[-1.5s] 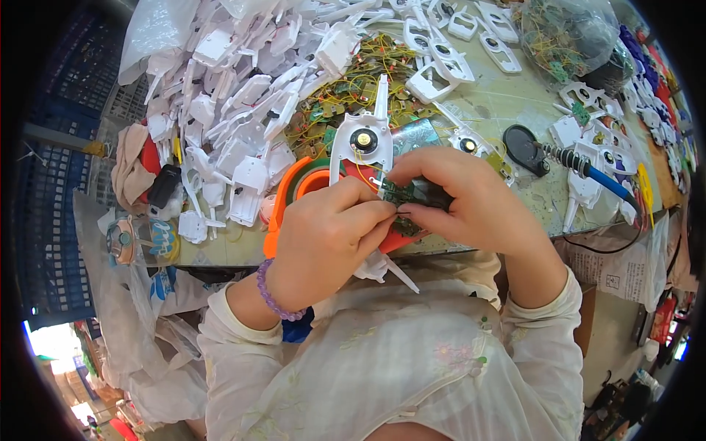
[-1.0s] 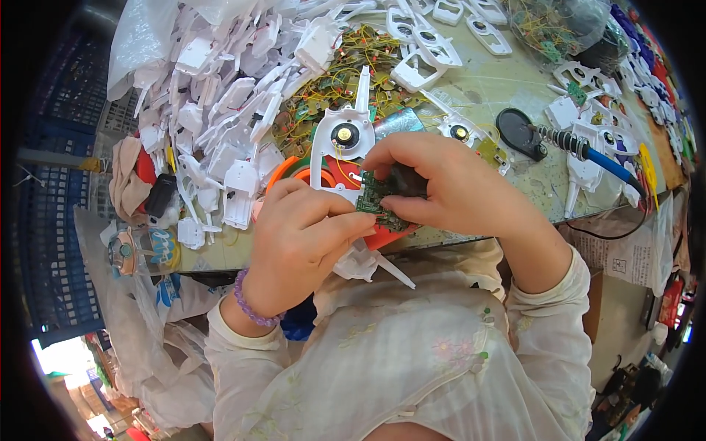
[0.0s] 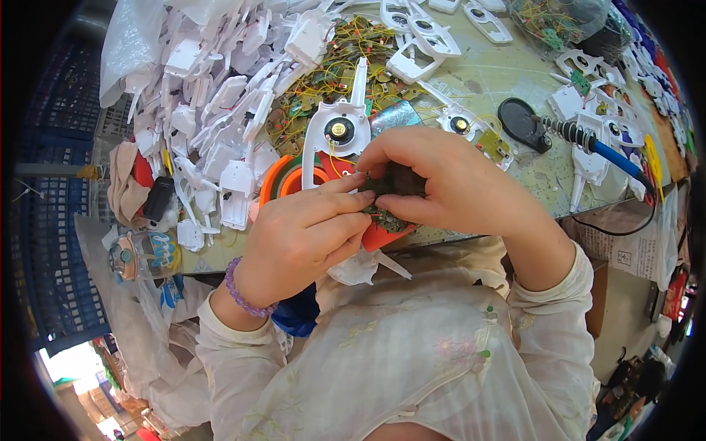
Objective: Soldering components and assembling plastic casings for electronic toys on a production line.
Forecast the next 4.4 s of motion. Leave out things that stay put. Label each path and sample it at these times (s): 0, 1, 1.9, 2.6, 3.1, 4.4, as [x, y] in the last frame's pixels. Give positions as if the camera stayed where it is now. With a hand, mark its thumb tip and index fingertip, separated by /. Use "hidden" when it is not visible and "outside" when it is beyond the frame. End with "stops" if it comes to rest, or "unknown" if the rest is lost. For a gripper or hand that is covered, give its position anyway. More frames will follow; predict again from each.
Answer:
white toy casing halves wired to a green circuit board: [355, 180] [364, 184] [367, 187] stops
blue-handled soldering iron: [596, 146] [597, 146] [491, 267] [467, 264] [453, 267] [431, 264]
right hand: [392, 201]/[377, 168] [607, 155]/[619, 150] [551, 312]/[548, 275] [536, 309]/[532, 275] [528, 316]/[527, 284] [526, 324]/[526, 289]

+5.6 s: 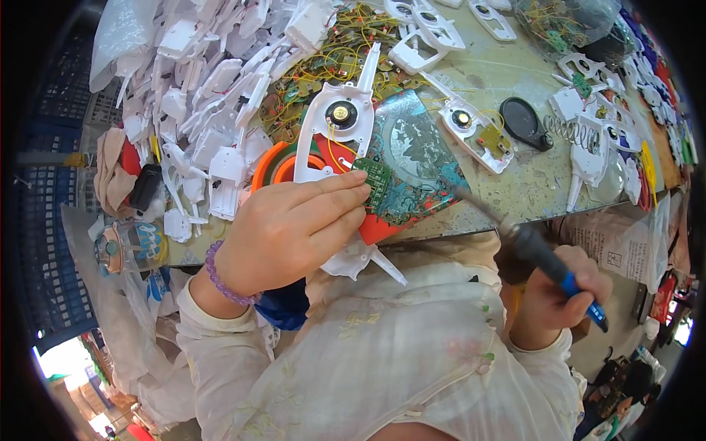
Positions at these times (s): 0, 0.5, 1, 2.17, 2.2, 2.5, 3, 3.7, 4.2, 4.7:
white toy casing halves wired to a green circuit board: [368, 176] [350, 170] [308, 154] [222, 317] [230, 314] [295, 282] hidden hidden hidden hidden
blue-handled soldering iron: [543, 254] [614, 240] [652, 217] [602, 152] stops
white toy casing halves wired to a green circuit board: [581, 78] [581, 78] [581, 78] [581, 78] [581, 78] [581, 78] [581, 78] [586, 77] [608, 51] hidden
left hand: [341, 228]/[359, 209] [333, 204]/[324, 189] [311, 196]/[293, 181] [213, 339]/[209, 334] [224, 332]/[222, 328] [282, 288]/[282, 286] [297, 264]/[295, 254] [309, 301]/[321, 292] [315, 313]/[331, 299] [320, 274]/[315, 156]
right hand: [587, 307]/[580, 279] [636, 290]/[628, 272] [670, 243]/[663, 238] [570, 231]/[585, 217] [566, 230]/[581, 216] [530, 238]/[543, 222] [627, 281]/[640, 280] [597, 94]/[591, 80] [645, 66]/[638, 64] unknown

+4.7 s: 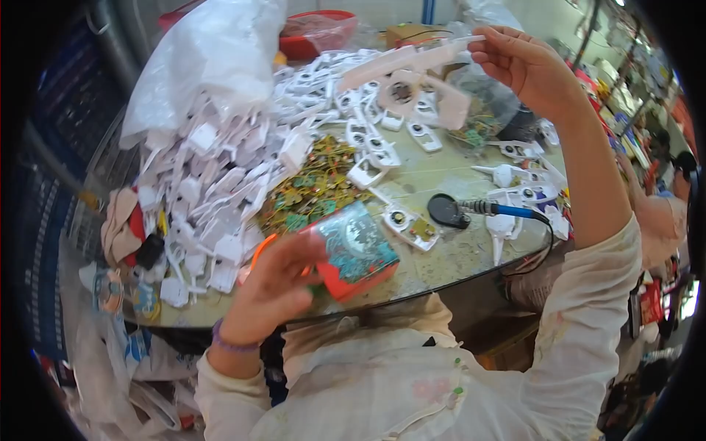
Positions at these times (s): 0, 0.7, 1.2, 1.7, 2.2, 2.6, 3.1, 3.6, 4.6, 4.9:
white toy casing halves wired to a green circuit board: [408, 86] [320, 241] [331, 245] [329, 253] [326, 253] [328, 255] [338, 257] [339, 255] [339, 253] [341, 258]
left hand: [308, 292]/[305, 234] [321, 262]/[303, 220] [289, 256]/[290, 232] [287, 265]/[290, 246] [325, 245]/[321, 221] [317, 248]/[317, 225] [328, 251]/[328, 229] [332, 255]/[332, 235] [334, 246]/[334, 219] [337, 252]/[338, 237]
right hand: [496, 34]/[473, 36] [358, 157]/[349, 167] [347, 167]/[342, 176] [338, 187]/[336, 183] [351, 240]/[353, 220] [349, 251]/[346, 229] [351, 243]/[349, 228] [352, 248]/[357, 234] [354, 252]/[357, 235] [351, 256]/[355, 239]

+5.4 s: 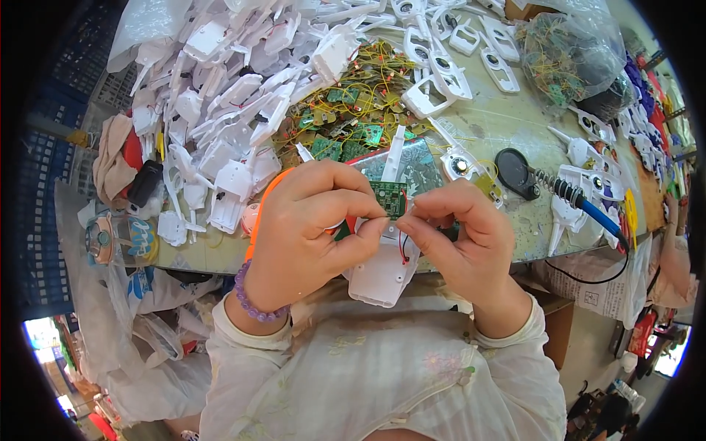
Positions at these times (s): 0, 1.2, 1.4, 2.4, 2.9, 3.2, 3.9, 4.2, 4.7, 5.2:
white toy casing halves wired to a green circuit board: [386, 224] [383, 219] [383, 213] [379, 212] [378, 211] [377, 208] [378, 201] [380, 200] [375, 199] [384, 211]
left hand: [374, 218]/[372, 210] [406, 252]/[409, 239] [414, 255]/[414, 244] [410, 262]/[403, 258] [405, 258]/[401, 255] [404, 255]/[400, 249] [399, 241]/[397, 236] [403, 244]/[399, 242] [389, 242]/[382, 240] [384, 207]/[385, 205]
right hand: [403, 228]/[416, 207] [442, 268]/[431, 241] [440, 257]/[440, 238] [423, 254]/[429, 238] [420, 240]/[424, 231] [415, 236]/[423, 230] [428, 235]/[425, 220] [428, 238]/[423, 210] [420, 258]/[416, 232] [564, 291]/[581, 271]

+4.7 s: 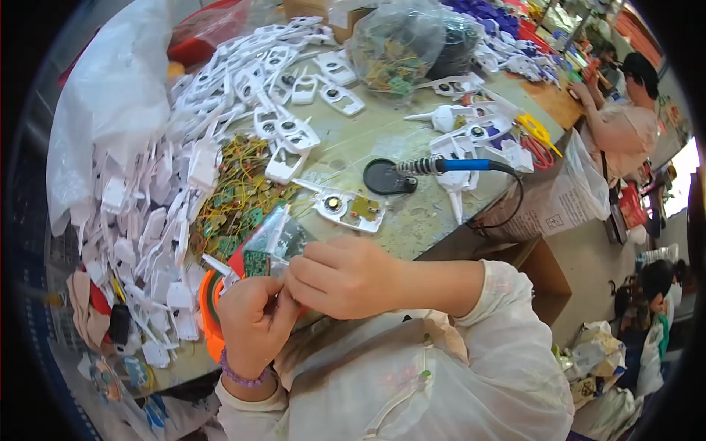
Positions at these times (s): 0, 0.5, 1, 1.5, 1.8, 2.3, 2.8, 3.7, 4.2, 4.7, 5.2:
white toy casing halves wired to a green circuit board: [259, 267] [274, 271] [266, 270] [263, 259] [255, 258] [252, 258] [255, 258] [258, 260] stops
red-handled scissors: [534, 146] [534, 146] [522, 136] [480, 273] [357, 265] [348, 270] [351, 272] [365, 272] [354, 273] stops
left hand: [289, 292]/[283, 293] [272, 269]/[273, 267] [256, 271]/[254, 266] [267, 262]/[265, 250] [266, 269]/[269, 260] [272, 276]/[276, 267] [275, 280]/[277, 275] [276, 278]/[281, 266] [279, 283]/[281, 274] stops
right hand: [316, 293]/[296, 276] [436, 254]/[438, 228] [531, 149]/[537, 140] [456, 280]/[473, 235] [346, 307]/[359, 262] [339, 305]/[349, 262] [343, 308]/[351, 266] [357, 314]/[372, 269] [347, 313]/[360, 267] [348, 318]/[362, 273] [347, 319]/[363, 274]

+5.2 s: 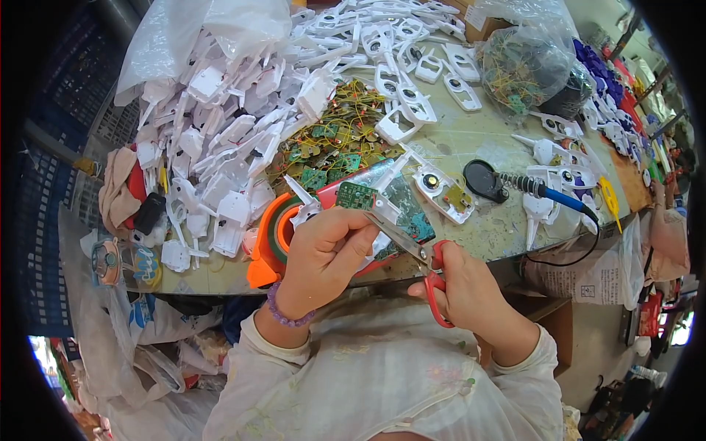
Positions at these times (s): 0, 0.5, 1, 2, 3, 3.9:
red-handled scissors: [425, 258] [425, 259] [424, 261] [503, 260] [601, 207] [601, 207]
left hand: [370, 235]/[371, 229] [370, 240]/[370, 230] [369, 242]/[372, 229] [375, 234]/[376, 223] [354, 224]/[349, 217] [358, 218]/[356, 209]
right hand: [408, 294]/[437, 257] [410, 296]/[437, 257] [408, 299]/[436, 256] [493, 290]/[478, 271] [626, 229]/[626, 226] [378, 203]/[377, 187]

